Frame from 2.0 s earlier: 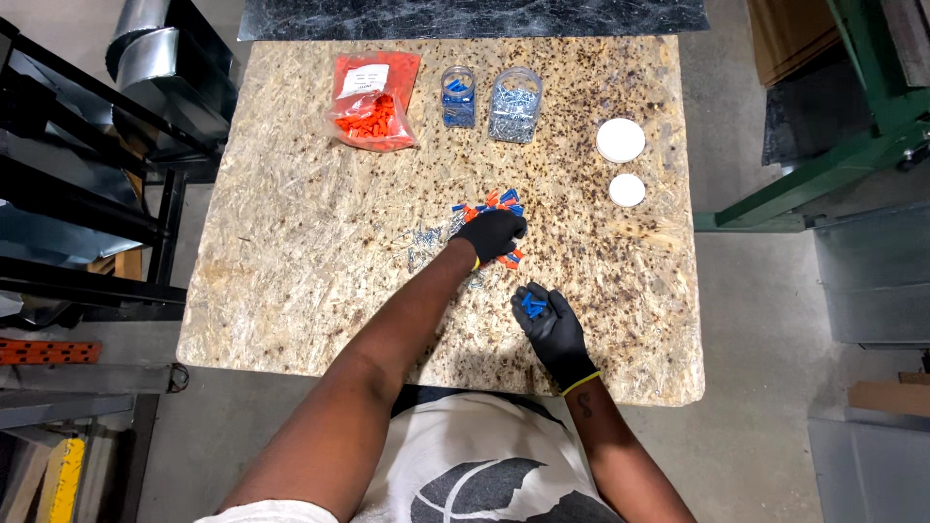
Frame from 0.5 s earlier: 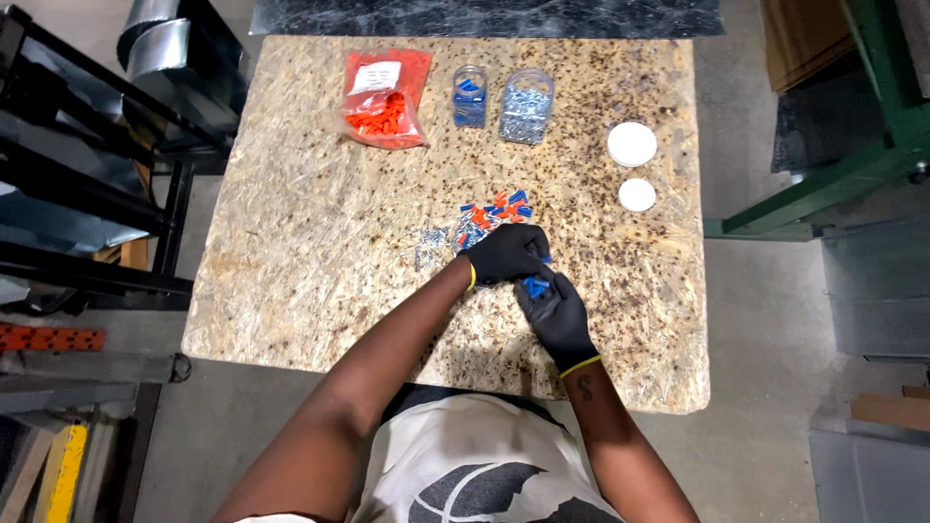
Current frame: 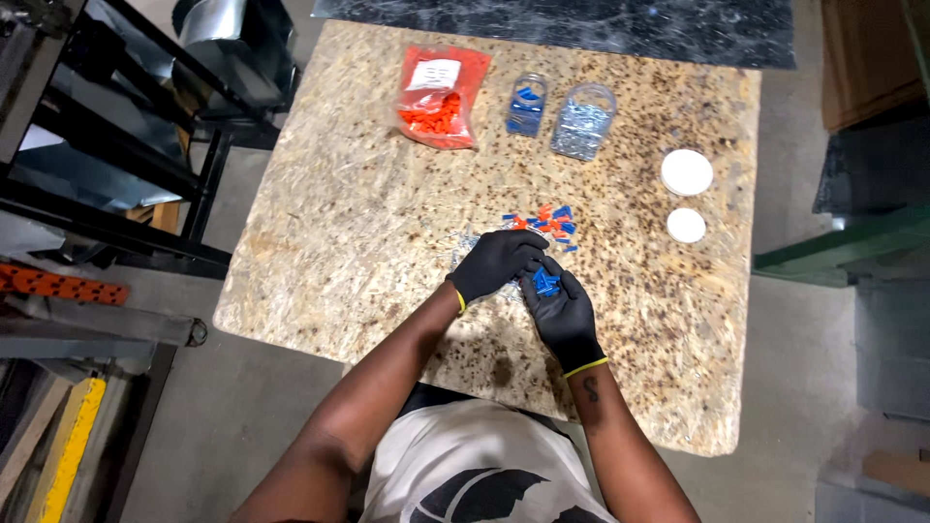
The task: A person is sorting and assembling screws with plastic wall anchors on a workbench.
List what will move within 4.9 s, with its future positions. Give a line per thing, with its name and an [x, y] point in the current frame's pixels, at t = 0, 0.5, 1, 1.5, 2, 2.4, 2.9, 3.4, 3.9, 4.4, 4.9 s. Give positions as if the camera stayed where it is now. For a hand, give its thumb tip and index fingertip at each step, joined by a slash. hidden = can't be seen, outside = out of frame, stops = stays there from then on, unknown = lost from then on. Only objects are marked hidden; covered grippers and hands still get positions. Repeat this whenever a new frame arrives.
handful of blue wall anchors: [545, 282] [515, 240] [512, 168] [554, 82] [523, 80] [523, 80] [523, 80] hidden hidden hidden hidden
handful of orange wall anchors: hidden hidden hidden hidden hidden hidden hidden hidden hidden [498, 213] [520, 203]
left hand: [532, 254]/[550, 247] [446, 148]/[442, 122] [439, 109]/[431, 90] [447, 113]/[440, 97] [445, 116]/[444, 102] [480, 195]/[484, 180] [501, 243]/[504, 237] [503, 246]/[495, 242] [482, 230]/[485, 240] [477, 225]/[482, 235] [486, 219]/[488, 216]
right hand: [562, 270]/[546, 257] [531, 232]/[516, 221] [534, 160]/[516, 152] [586, 59]/[561, 72] [575, 37]/[552, 63] [540, 146]/[530, 152] [517, 219]/[518, 210] [512, 228]/[518, 220] [513, 219]/[513, 215] [507, 216]/[507, 211] [517, 204]/[511, 201]

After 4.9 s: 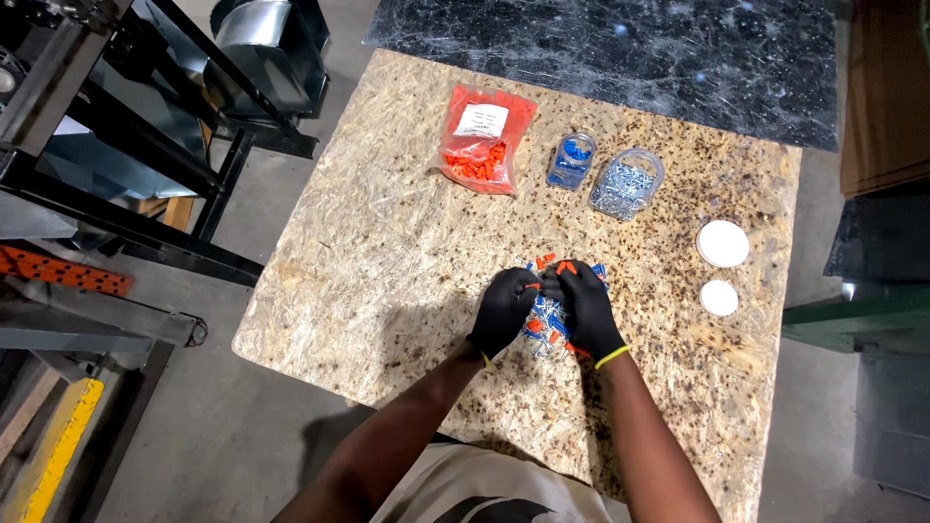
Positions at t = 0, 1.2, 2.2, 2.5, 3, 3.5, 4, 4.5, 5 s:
handful of orange wall anchors: [565, 267] [577, 321] [563, 292] [540, 273] [501, 166] hidden hidden hidden hidden
handful of orange wall anchors: hidden hidden hidden hidden hidden hidden hidden [616, 256] [634, 330]
left hand: [534, 284]/[535, 281] [549, 257]/[553, 261] [566, 281]/[572, 264] [496, 181]/[495, 164] [473, 125]/[480, 114] [472, 147]/[475, 137] [516, 231]/[526, 222] [541, 266]/[550, 262] [574, 295]/[580, 292]
right hand: [563, 269]/[557, 264] [593, 310]/[576, 296] [572, 273]/[555, 264] [553, 257]/[539, 246] [527, 141]/[499, 146] [535, 190]/[519, 183] [575, 267]/[569, 253] [610, 262]/[608, 247] [645, 316]/[632, 302]

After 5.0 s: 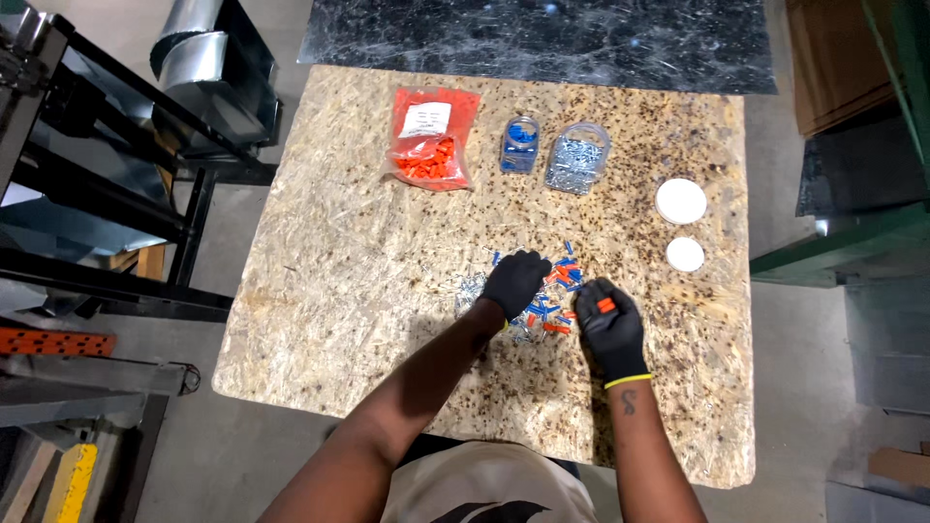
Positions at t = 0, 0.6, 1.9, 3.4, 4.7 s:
handful of orange wall anchors: [606, 305] [574, 317] [593, 353] [592, 342] [566, 338]
left hand: [540, 281]/[545, 277] [557, 272]/[562, 264] [564, 281]/[571, 279] [595, 335]/[591, 324] [564, 320]/[571, 310]
right hand: [614, 289]/[600, 278] [587, 304]/[572, 291] [605, 339]/[589, 326] [610, 332]/[593, 316] [578, 324]/[560, 313]

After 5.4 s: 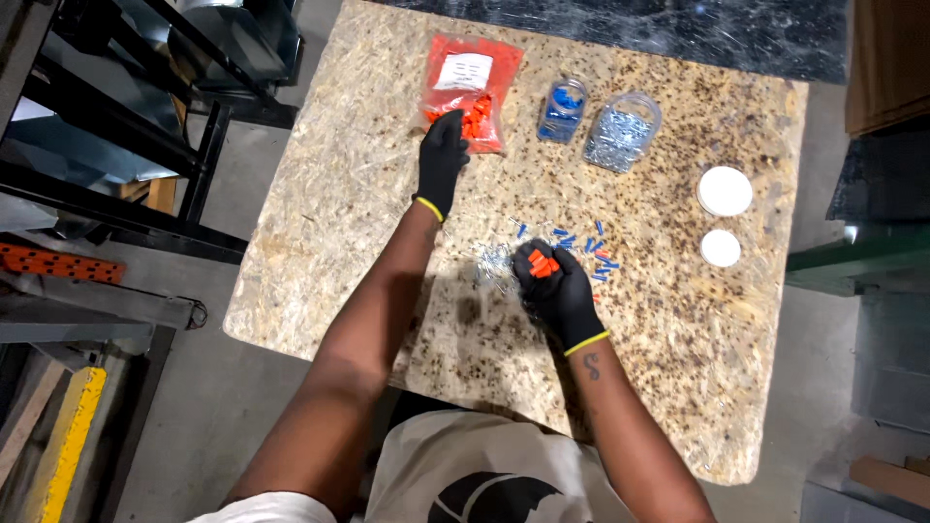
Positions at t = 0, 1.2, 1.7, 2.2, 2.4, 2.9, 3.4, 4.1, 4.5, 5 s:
handful of orange wall anchors: hidden hidden hidden hidden [577, 299] [590, 346] [568, 339] [603, 339] [615, 343] [619, 344]
left hand: [458, 125]/[460, 111] [461, 149]/[465, 141] [554, 285]/[547, 288] [540, 297]/[545, 278] [537, 300]/[544, 288] [540, 297]/[546, 294] [535, 306]/[541, 299] [630, 348]/[644, 323] [604, 312]/[612, 309] [627, 325]/[635, 306]
right hand: [556, 246]/[536, 238] [562, 206]/[543, 202] [570, 312]/[567, 300] [552, 307]/[552, 303] [573, 302]/[570, 291] [566, 339]/[571, 326] [561, 337]/[566, 327] [614, 327]/[603, 317] [630, 333]/[615, 318] [632, 332]/[619, 318]

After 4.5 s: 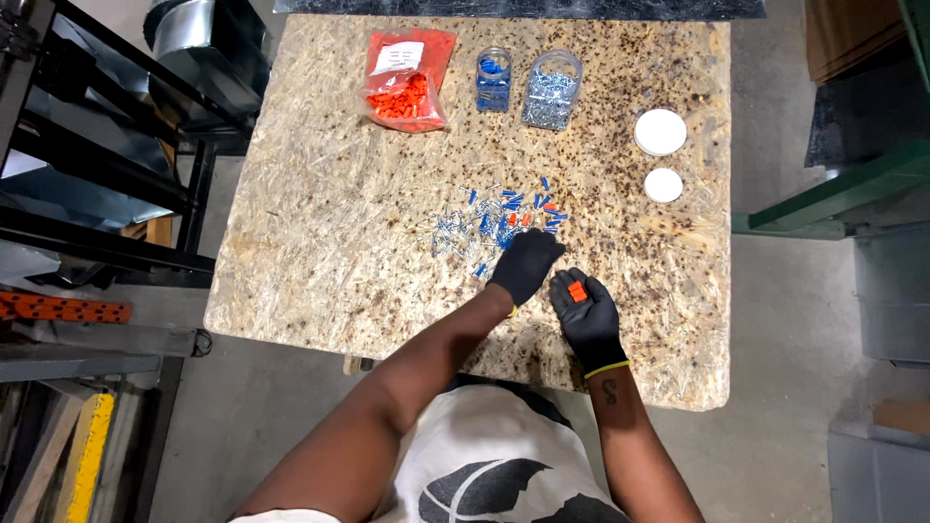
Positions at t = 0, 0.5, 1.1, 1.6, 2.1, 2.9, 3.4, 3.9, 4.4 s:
handful of orange wall anchors: [577, 292] [580, 291] [567, 289] [561, 285] [562, 285] [566, 278] [561, 272] [520, 244] [461, 179]
left hand: [554, 258]/[562, 254] [570, 262]/[577, 244] [526, 225]/[522, 220] [518, 230]/[521, 219] [513, 223]/[514, 217] [546, 208]/[552, 213] [545, 214]/[551, 214] [468, 171]/[472, 160] [381, 84]/[387, 76]
right hand: [588, 279]/[574, 269] [589, 277]/[576, 268] [574, 276]/[562, 267] [574, 270]/[559, 259] [573, 270]/[557, 262] [582, 262]/[567, 253] [577, 256]/[561, 248] [532, 233]/[519, 225] [469, 161]/[459, 160]

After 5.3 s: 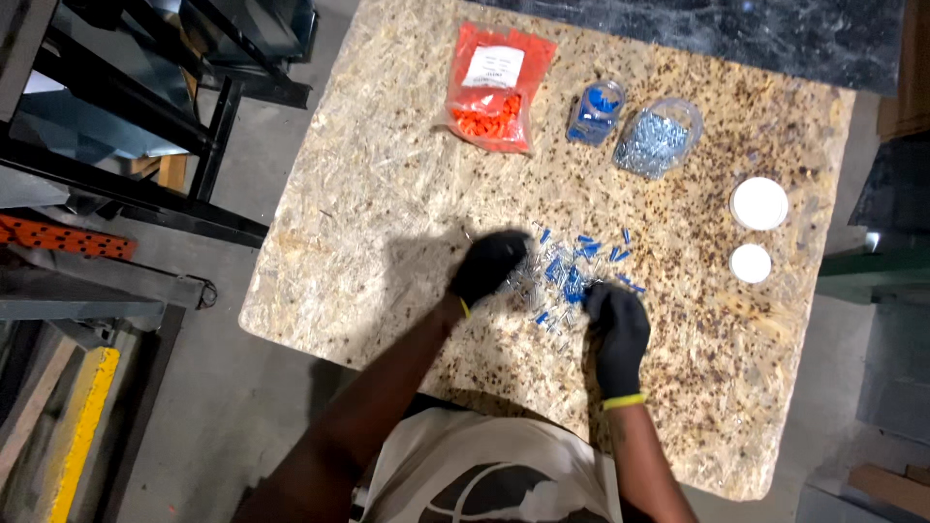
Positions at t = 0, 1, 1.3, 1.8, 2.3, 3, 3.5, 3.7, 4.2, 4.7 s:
handful of blue wall anchors: hidden [615, 305] [609, 303] [600, 301] [591, 299] [585, 323] [613, 343] [615, 349] [613, 351] [591, 331]
left hand: [522, 251]/[526, 235] [539, 318]/[536, 309] [534, 320]/[535, 309] [536, 320]/[538, 314] [535, 325]/[536, 321] [577, 334]/[580, 320] [574, 314]/[582, 300] [583, 310]/[594, 303] [593, 305]/[588, 302] [583, 299]/[588, 296]
right hand: [613, 287]/[602, 289] [618, 315]/[618, 301] [592, 309]/[599, 301] [590, 309]/[588, 303] [593, 320]/[589, 311] [599, 315]/[582, 303] [635, 333]/[620, 316] [643, 341]/[622, 324] [634, 339]/[616, 326] [609, 317]/[593, 305]

